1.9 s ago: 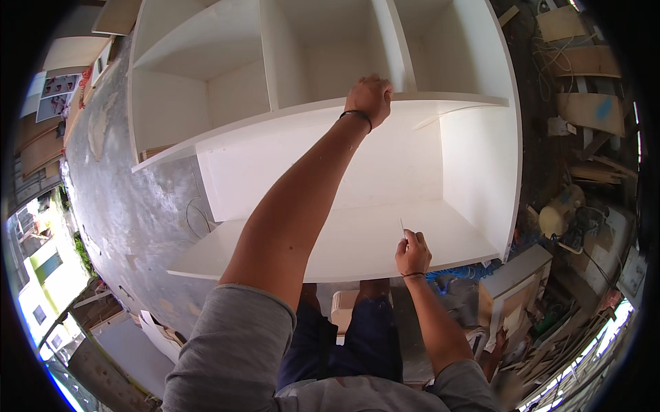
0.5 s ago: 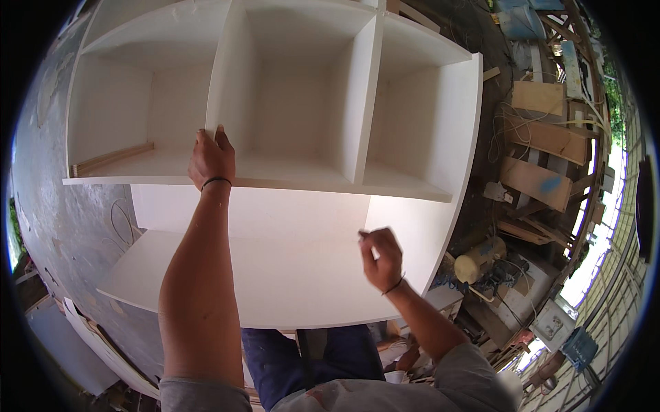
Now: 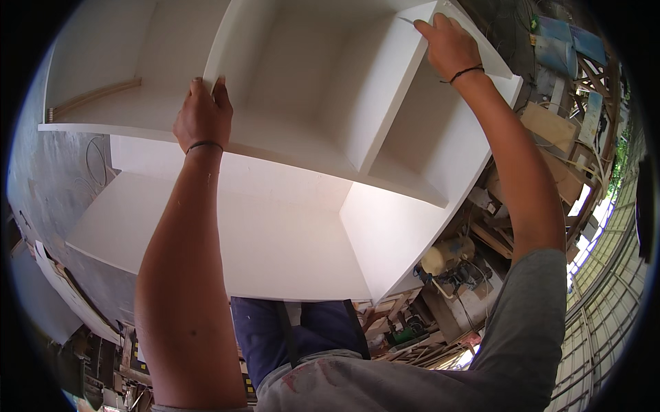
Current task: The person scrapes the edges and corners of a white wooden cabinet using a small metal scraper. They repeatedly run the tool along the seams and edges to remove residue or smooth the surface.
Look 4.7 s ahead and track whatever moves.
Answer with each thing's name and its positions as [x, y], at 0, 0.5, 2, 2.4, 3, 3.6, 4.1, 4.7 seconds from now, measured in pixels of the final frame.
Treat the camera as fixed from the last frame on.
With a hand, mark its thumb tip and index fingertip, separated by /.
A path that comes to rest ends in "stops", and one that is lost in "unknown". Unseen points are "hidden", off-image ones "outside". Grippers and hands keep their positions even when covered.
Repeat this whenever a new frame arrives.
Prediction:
small metal scraper blade: [408, 22] [399, 77] hidden hidden hidden [353, 157] [377, 114] [417, 34]
right hand: [434, 35]/[417, 24] [417, 93]/[401, 78] [371, 170]/[360, 158] [371, 171]/[359, 158] [394, 128]/[387, 116] [368, 176]/[360, 162] [393, 129]/[382, 114] [432, 41]/[416, 28]

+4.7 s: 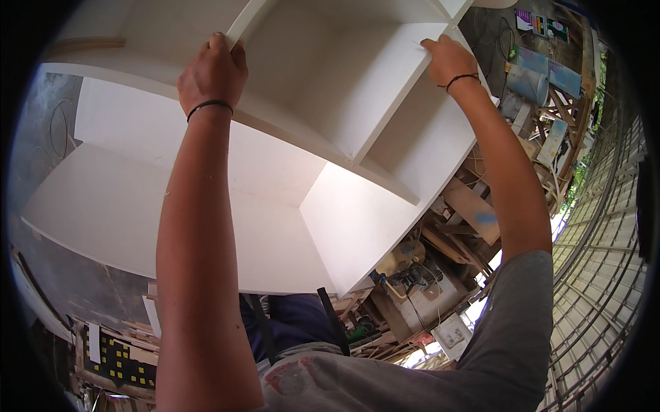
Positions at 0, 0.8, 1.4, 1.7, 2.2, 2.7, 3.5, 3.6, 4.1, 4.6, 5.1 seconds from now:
small metal scraper blade: [422, 47] [369, 91] [438, 23] [429, 25] [409, 48] [403, 61] [421, 41] [384, 94] [436, 26] [420, 36] [441, 16]
left hand: [237, 43]/[218, 50] [225, 49]/[209, 58] [237, 46]/[219, 50] stops
right hand: [434, 56]/[422, 42] [392, 96]/[372, 88] [456, 31]/[440, 21] [451, 27]/[434, 21] [427, 53]/[413, 46] [424, 64]/[405, 57] [440, 43]/[423, 37] [411, 90]/[393, 90] [452, 28]/[438, 22] [443, 44]/[430, 37] [461, 26]/[448, 17]

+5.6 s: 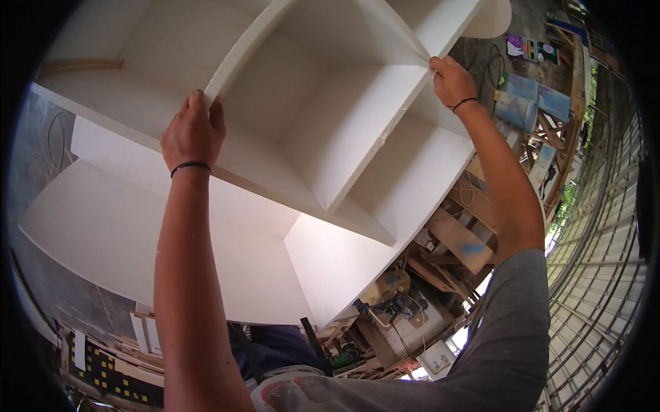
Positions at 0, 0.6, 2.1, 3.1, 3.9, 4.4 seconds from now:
small metal scraper blade: [426, 60] [413, 72] [406, 83] hidden [292, 284] [285, 287]
right hand: [438, 73]/[430, 67] [426, 86]/[408, 79] [421, 93]/[411, 85] [333, 216]/[323, 205] [291, 296]/[294, 287] [281, 299]/[286, 291]

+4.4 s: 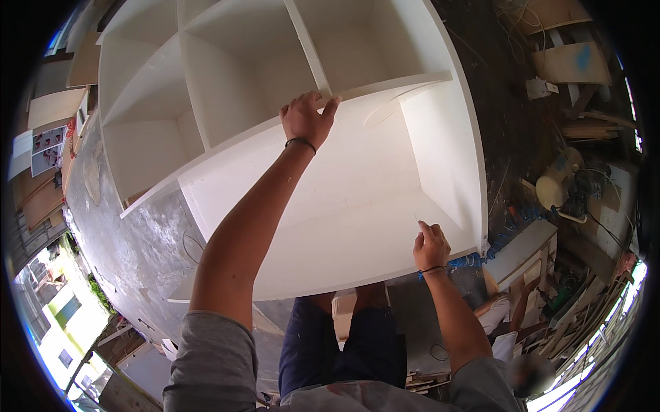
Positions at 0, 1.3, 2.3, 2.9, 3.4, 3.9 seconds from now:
small metal scraper blade: [418, 219] [412, 220] [418, 223] [426, 212] [444, 69] [359, 91]
crumpled strip of pale tape: hidden [303, 19] hidden [264, 102] [257, 121] [262, 121]
left hand: [334, 99]/[320, 99] [299, 28]/[290, 13] [303, 41]/[304, 42] [263, 102]/[257, 118] [264, 111]/[259, 124] [266, 113]/[263, 122]
right hand: [422, 235]/[421, 223] [417, 235]/[416, 225] [421, 237]/[421, 228] [428, 222]/[430, 212] [454, 78]/[453, 79] [365, 108]/[363, 102]

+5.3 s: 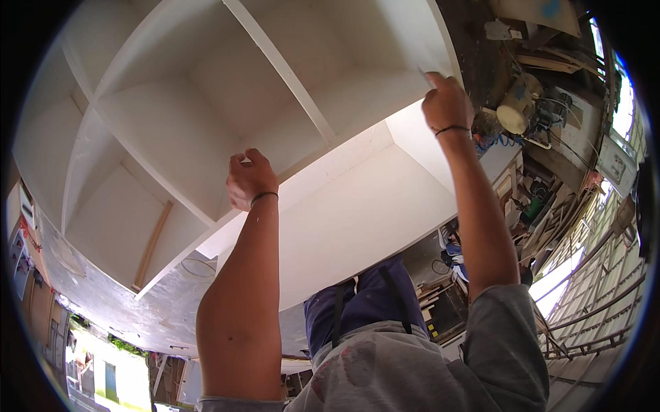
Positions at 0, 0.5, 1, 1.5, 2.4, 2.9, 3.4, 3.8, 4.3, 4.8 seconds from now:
small metal scraper blade: [424, 74] [356, 107] [419, 120] [423, 106] [449, 69] [427, 79] [404, 90] [386, 100] [380, 106] [352, 118]
crumpled strip of pale tape: [245, 161] [241, 161] hidden hidden [139, 154] [143, 151] stops
left hand: [249, 151]/[249, 158] [248, 145]/[241, 158] [231, 145]/[212, 150] [182, 118]/[138, 129] [147, 145]/[144, 158] stops
right hand: [429, 95]/[422, 82] [378, 127]/[367, 113] [438, 125]/[432, 122] [440, 114]/[435, 109] [463, 92]/[456, 82] [428, 96]/[421, 88] [441, 94]/[433, 81] [398, 113]/[394, 100] [386, 120]/[387, 108] [369, 128]/[365, 116]

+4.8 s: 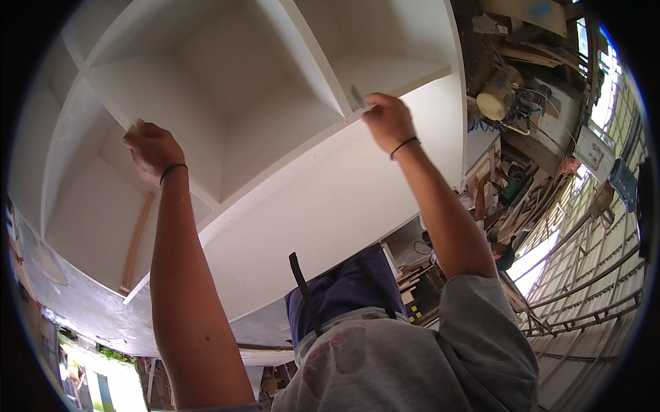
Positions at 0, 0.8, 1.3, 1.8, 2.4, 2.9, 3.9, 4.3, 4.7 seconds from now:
small metal scraper blade: [359, 98] [355, 100] [352, 102] [387, 84] [369, 97] [354, 108] [355, 106] [356, 105] [367, 96]
right hand: [376, 108]/[371, 97] [374, 110]/[370, 98] [364, 117]/[359, 105] [390, 100]/[387, 92] [377, 111]/[372, 102] [367, 115]/[364, 111] [369, 110]/[370, 106] [367, 112]/[365, 108] [375, 113]/[368, 103]

